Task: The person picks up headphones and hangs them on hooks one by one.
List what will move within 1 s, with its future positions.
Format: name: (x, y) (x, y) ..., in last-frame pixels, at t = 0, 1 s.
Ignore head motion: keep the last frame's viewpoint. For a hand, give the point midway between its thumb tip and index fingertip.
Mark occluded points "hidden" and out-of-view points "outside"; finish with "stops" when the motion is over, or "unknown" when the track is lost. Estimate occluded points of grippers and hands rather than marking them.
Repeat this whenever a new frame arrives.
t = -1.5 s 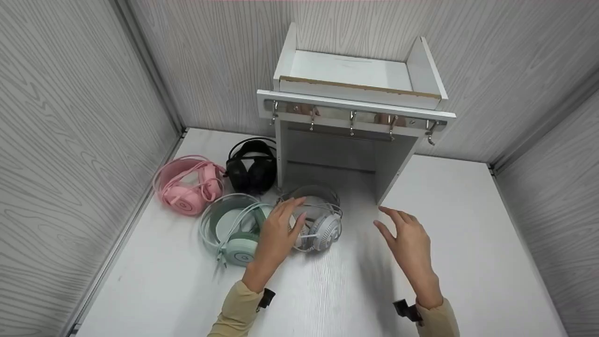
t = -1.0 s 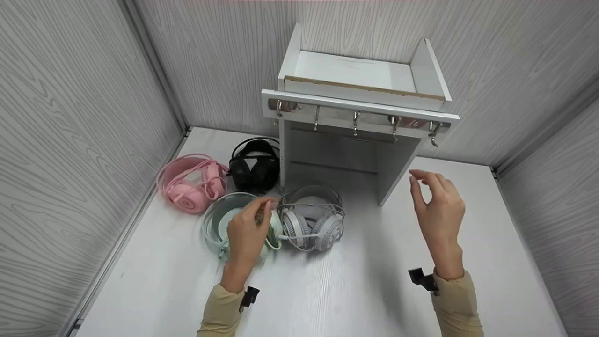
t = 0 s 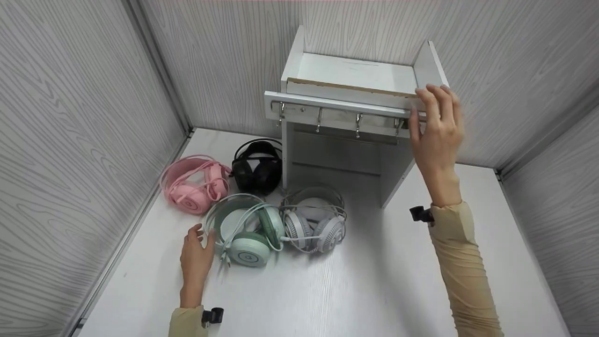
right hand: (412, 94) (395, 91)

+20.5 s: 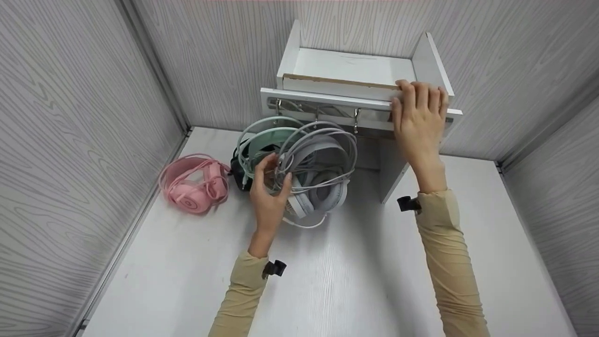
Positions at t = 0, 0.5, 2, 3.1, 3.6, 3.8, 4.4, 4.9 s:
pink headphones: (194, 183) (194, 183) (194, 183) (195, 182) (193, 181) (191, 181) (176, 174) (176, 169)
left hand: (278, 161) (262, 167) (162, 185) (172, 187) (174, 186) (171, 188) (156, 186) (152, 182)

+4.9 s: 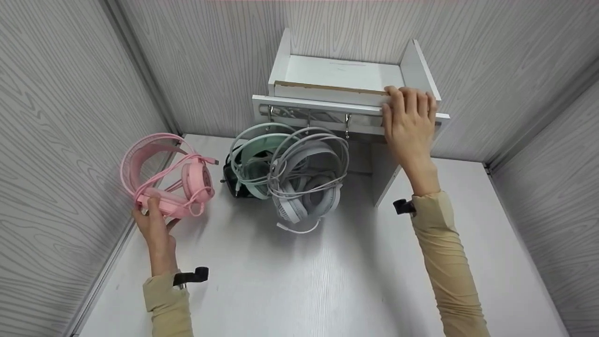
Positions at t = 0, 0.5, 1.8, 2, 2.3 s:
pink headphones: (168, 177) (164, 167) (164, 160) (176, 158) (194, 155)
left hand: (144, 191) (140, 184) (142, 187) (151, 187) (164, 184)

